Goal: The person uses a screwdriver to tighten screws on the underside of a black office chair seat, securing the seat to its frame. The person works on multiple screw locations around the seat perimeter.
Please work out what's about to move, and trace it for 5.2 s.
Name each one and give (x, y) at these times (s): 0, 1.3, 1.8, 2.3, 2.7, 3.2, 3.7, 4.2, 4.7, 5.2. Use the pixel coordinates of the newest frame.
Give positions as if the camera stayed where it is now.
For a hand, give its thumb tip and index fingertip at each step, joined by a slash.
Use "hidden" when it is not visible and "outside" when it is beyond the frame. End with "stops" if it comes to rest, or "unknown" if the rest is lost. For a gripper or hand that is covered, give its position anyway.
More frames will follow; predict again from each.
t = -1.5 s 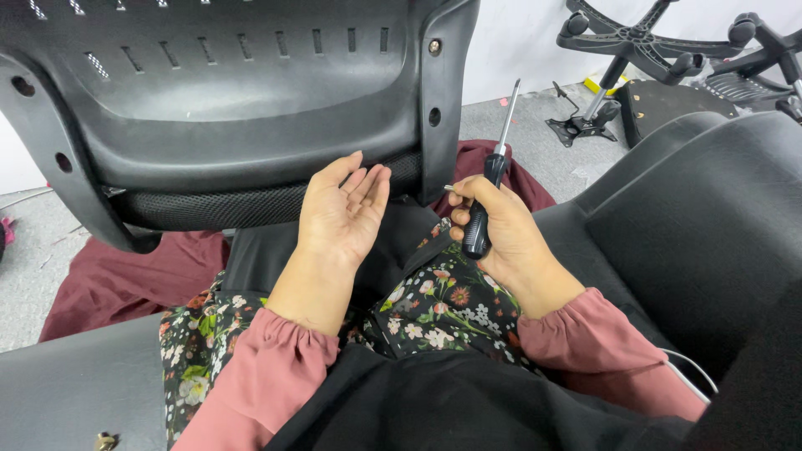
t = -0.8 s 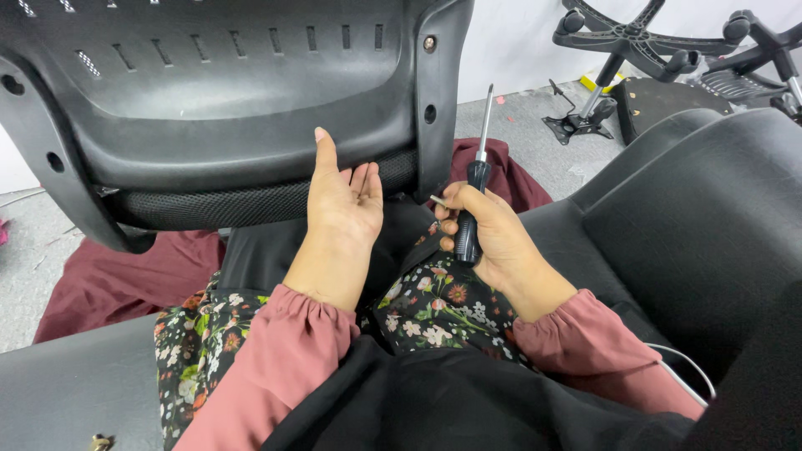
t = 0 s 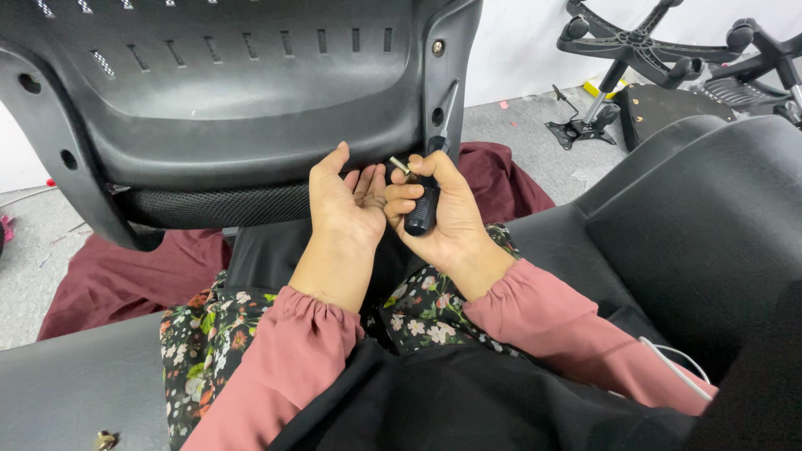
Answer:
black-handled screwdriver: (432, 169) (440, 179) (449, 192) (542, 116) (510, 73) (477, 89) (467, 90) (462, 84) (462, 89) (474, 98)
metal screw: (400, 165) (430, 133) (420, 170) (481, 101) (455, 82) (439, 119) hidden hidden hidden hidden
left hand: (339, 145)/(358, 169) (340, 149)/(368, 164) (339, 124)/(360, 150) (319, 114)/(359, 153) (321, 121)/(364, 149) (324, 126)/(365, 154) (324, 128)/(364, 157) (323, 127)/(365, 158) (323, 129)/(364, 163) (324, 130)/(365, 165)
right hand: (417, 162)/(414, 163) (448, 137)/(444, 147) (435, 164)/(416, 161) (498, 109)/(488, 103) (467, 94)/(463, 87) (442, 123)/(446, 119) (438, 121)/(449, 118) (441, 119)/(449, 119) (440, 121)/(451, 118) (444, 115)/(460, 124)

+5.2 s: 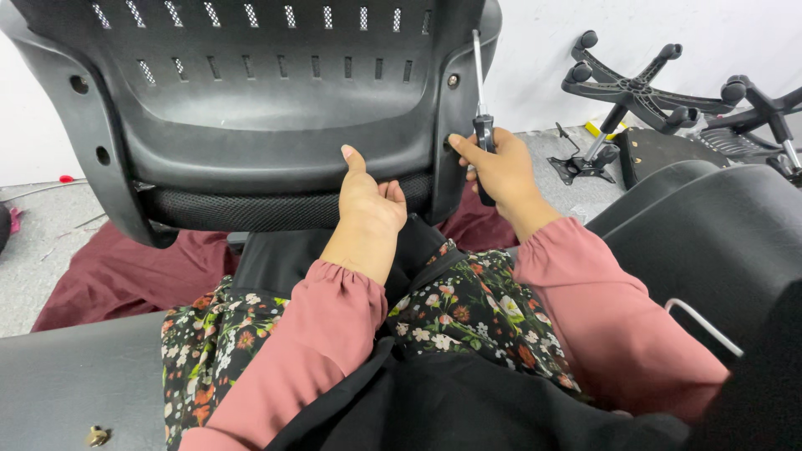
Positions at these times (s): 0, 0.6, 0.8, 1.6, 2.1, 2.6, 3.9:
black-handled screwdriver: (484, 125) (496, 199) (491, 196) (479, 192) (477, 191) (489, 193) (474, 205)
left hand: (342, 145)/(376, 180) (405, 181)/(388, 128) (409, 178)/(387, 116) (391, 168)/(394, 146) (398, 168)/(395, 147) (394, 167)/(393, 140) (393, 170)/(390, 139)
right hand: (456, 139)/(469, 148) (503, 229)/(512, 183) (495, 229)/(503, 182) (488, 217)/(488, 192) (478, 210)/(479, 179) (500, 187)/(478, 189) (493, 193)/(466, 207)

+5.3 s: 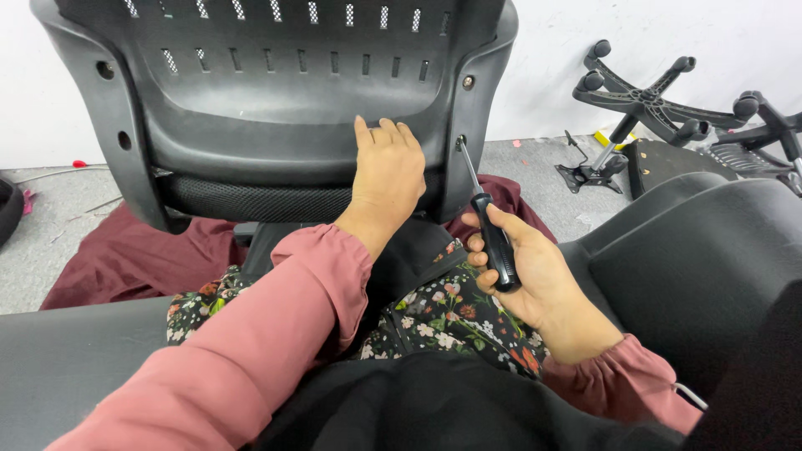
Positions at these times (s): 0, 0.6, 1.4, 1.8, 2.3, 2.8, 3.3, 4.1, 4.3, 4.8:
black-handled screwdriver: (485, 213) (491, 213) (484, 214) (488, 208) (493, 196) (493, 195) (512, 190) (517, 182) (518, 185) (504, 193)
left hand: (412, 178)/(396, 131) (418, 177)/(393, 113) (413, 177)/(401, 137) (405, 172)/(400, 133) stops
right hand: (495, 208)/(469, 223) (493, 213)/(477, 220) (485, 215)/(467, 224) (487, 214)/(489, 223) (512, 188)/(481, 196) (492, 216)/(498, 189) (554, 188)/(514, 191) (552, 174)/(525, 180) (546, 167)/(524, 176) (501, 217)/(507, 174)

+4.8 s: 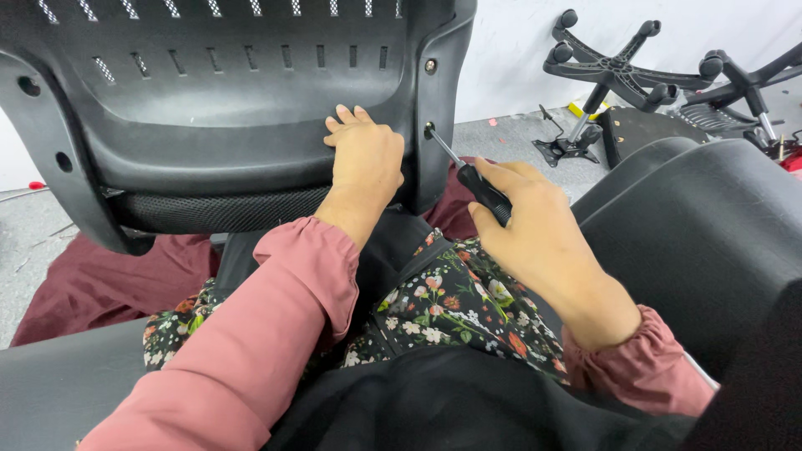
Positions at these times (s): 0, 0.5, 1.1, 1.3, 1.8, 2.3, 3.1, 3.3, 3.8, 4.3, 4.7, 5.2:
black-handled screwdriver: (474, 180) (488, 168) (482, 168) (483, 166) (486, 168) (476, 176) (473, 175) (474, 172) (463, 179) (469, 180) (457, 188) (461, 189)
right hand: (472, 206)/(475, 161) (517, 157)/(477, 170) (488, 187)/(486, 161) (499, 172)/(487, 159) (501, 189)/(500, 157) (501, 168)/(479, 174) (492, 170)/(467, 166) (496, 178)/(486, 171) (478, 191)/(465, 182) (474, 206)/(474, 195) (472, 193)/(461, 188) (452, 228)/(477, 188)

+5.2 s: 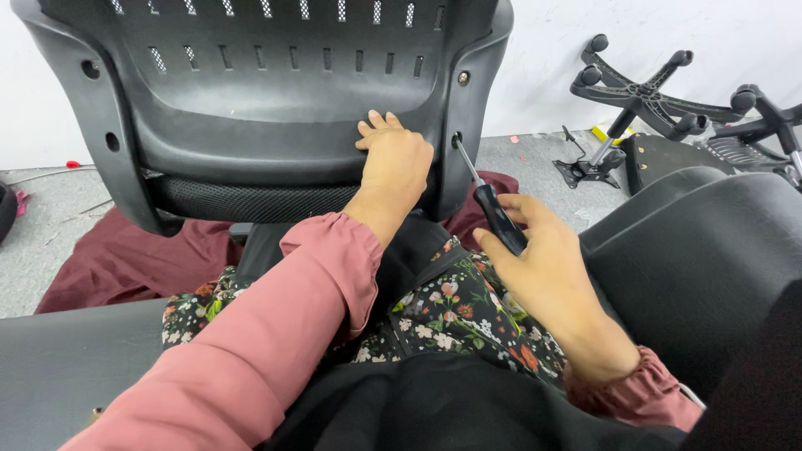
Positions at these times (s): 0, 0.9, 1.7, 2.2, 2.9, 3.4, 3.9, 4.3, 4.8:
black-handled screwdriver: (487, 199) (491, 198) (494, 197) (489, 193) (495, 195) (497, 198) (491, 194) (497, 190) (515, 181)
right hand: (475, 236)/(502, 200) (498, 215)/(500, 194) (502, 212)/(503, 191) (504, 199)/(490, 187) (509, 211)/(504, 195) (522, 205)/(503, 199) (518, 196)/(491, 189) (506, 203)/(503, 183) (545, 172)/(508, 178)

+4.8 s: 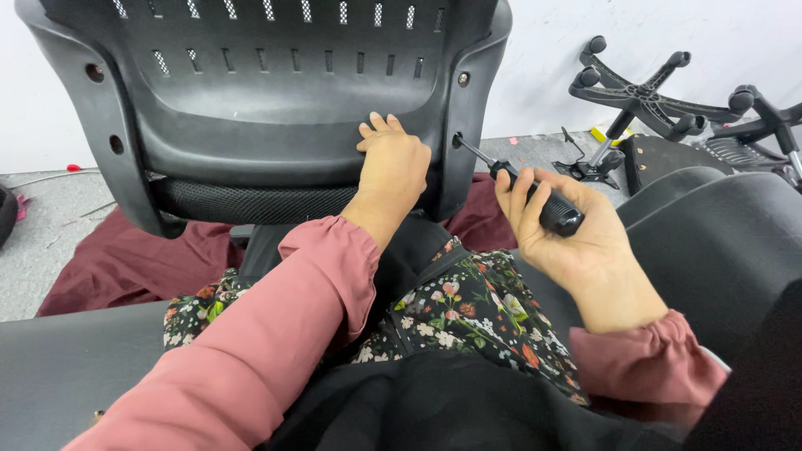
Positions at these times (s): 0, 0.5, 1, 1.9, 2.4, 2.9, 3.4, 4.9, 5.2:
black-handled screwdriver: (516, 180) (508, 182) (485, 190) (493, 182) (463, 202) (459, 195) (475, 200) (466, 207) (460, 210)
left hand: (405, 169)/(395, 125) (466, 150)/(473, 174) (473, 150)/(486, 152) (473, 150)/(487, 152) (470, 165)/(484, 169) (459, 157)/(481, 176) (491, 166)/(489, 190) (469, 181)/(487, 203) (473, 189)/(477, 201)
right hand: (546, 172)/(509, 177) (537, 177)/(501, 183) (478, 229)/(490, 169) (498, 204)/(505, 186) (476, 214)/(464, 221) (483, 222)/(458, 218) (474, 223)/(478, 216) (470, 229)/(468, 227) (453, 250)/(466, 245)

